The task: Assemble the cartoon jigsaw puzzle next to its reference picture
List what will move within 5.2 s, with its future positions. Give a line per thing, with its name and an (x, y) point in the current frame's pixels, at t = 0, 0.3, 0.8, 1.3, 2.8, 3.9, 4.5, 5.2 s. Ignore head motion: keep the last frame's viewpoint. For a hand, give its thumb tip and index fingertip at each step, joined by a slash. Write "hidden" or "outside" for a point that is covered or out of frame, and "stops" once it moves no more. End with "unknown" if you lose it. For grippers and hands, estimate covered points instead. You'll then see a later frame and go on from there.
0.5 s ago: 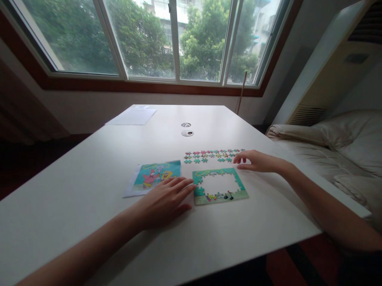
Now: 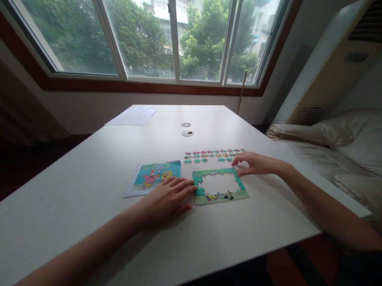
pink and teal puzzle piece: (230, 150) (230, 150) (230, 150) (230, 150) (230, 150) (221, 178) (219, 182) (214, 186)
right hand: (238, 176)/(233, 169) (238, 176)/(233, 170) (237, 176)/(234, 170) (238, 174)/(234, 170) (229, 153)/(229, 150) (221, 176)/(225, 177) (223, 182)/(224, 183) (220, 185)/(221, 187)

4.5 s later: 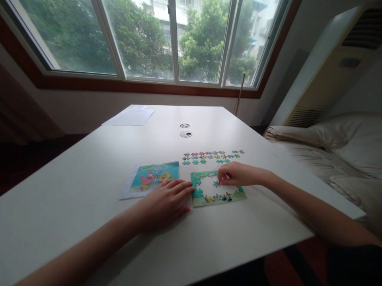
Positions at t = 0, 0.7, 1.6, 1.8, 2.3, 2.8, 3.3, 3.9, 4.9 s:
pink and teal puzzle piece: (218, 184) (212, 187) (202, 186) (200, 187) stops
left hand: (188, 208)/(197, 191) (188, 208)/(196, 191) (189, 208)/(196, 192) (189, 208)/(197, 191) (192, 207)/(198, 191) (194, 206)/(196, 192) (195, 207)/(196, 191) (193, 208)/(202, 190) (192, 201)/(197, 187)
right hand: (222, 184)/(222, 184) (219, 187)/(219, 189) (206, 184)/(206, 185) (206, 186)/(204, 187) (207, 186)/(202, 187) (207, 190)/(205, 189) (211, 191)/(201, 189) (241, 194)/(227, 166) (239, 201)/(226, 174)

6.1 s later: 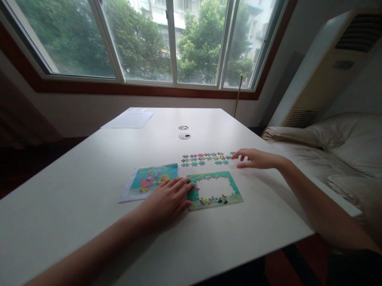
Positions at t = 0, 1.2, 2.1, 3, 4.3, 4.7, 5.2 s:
pink puzzle piece: (201, 155) (201, 155) (201, 155) (201, 155) (198, 151) (207, 180) (214, 190)
left hand: (189, 202)/(195, 187) (188, 201)/(194, 186) (189, 205)/(197, 192) (188, 205)/(197, 192) (189, 216)/(197, 205) stops
right hand: (238, 167)/(232, 161) (246, 157)/(241, 152) (222, 154)/(219, 154) (207, 154)/(205, 152) (198, 153)/(196, 151) (206, 182)/(207, 179) (217, 190)/(217, 185)

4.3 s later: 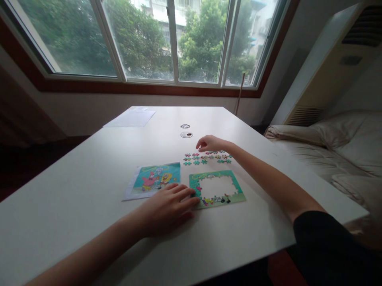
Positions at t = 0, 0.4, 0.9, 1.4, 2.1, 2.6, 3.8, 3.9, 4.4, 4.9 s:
pink puzzle piece: (201, 150) (210, 179) (217, 189) (212, 188) (205, 194) stops
left hand: (192, 215)/(200, 204) (193, 215)/(199, 204) (192, 215)/(200, 204) (193, 216)/(200, 204) (193, 215)/(200, 204) (192, 216)/(200, 204) (195, 214)/(205, 198) stops
right hand: (200, 152)/(198, 150) (209, 181)/(210, 178) (220, 189)/(219, 184) (213, 191)/(215, 189) (204, 196)/(203, 193) (213, 190)/(211, 192) (210, 167)/(208, 168) (207, 155)/(206, 156) (197, 153)/(198, 151) (198, 156)/(198, 154)

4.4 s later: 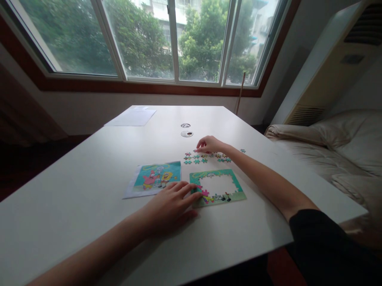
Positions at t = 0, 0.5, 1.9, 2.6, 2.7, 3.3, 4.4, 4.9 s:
pink puzzle piece: (196, 151) (197, 152) (205, 189) (208, 193) stops
left hand: (195, 212)/(205, 196) (195, 212)/(205, 196) (194, 212)/(206, 196) (194, 211)/(205, 197) (194, 211)/(205, 196) (194, 205)/(199, 189) stops
right hand: (197, 152)/(198, 150) (199, 154)/(199, 153) (209, 193)/(205, 189) (211, 194)/(212, 194) (211, 194)/(212, 195) (210, 194)/(213, 194) (215, 184)/(217, 185) (236, 185)/(229, 171)

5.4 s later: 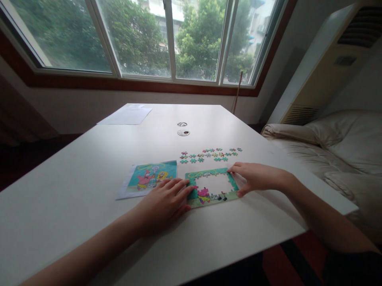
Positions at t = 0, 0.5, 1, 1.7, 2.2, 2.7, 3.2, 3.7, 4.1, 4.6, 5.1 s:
pink and teal puzzle piece: (184, 153) (184, 153) (184, 153) (184, 153) (185, 152) (191, 156) (203, 183) (203, 186) (202, 188) stops
right hand: (239, 197)/(229, 178) (238, 198)/(228, 178) (238, 198)/(229, 177) (196, 153)/(197, 152) (186, 154)/(188, 152) (191, 159)/(192, 156) (206, 184)/(206, 181) (204, 186)/(204, 185) (209, 189)/(206, 190) stops

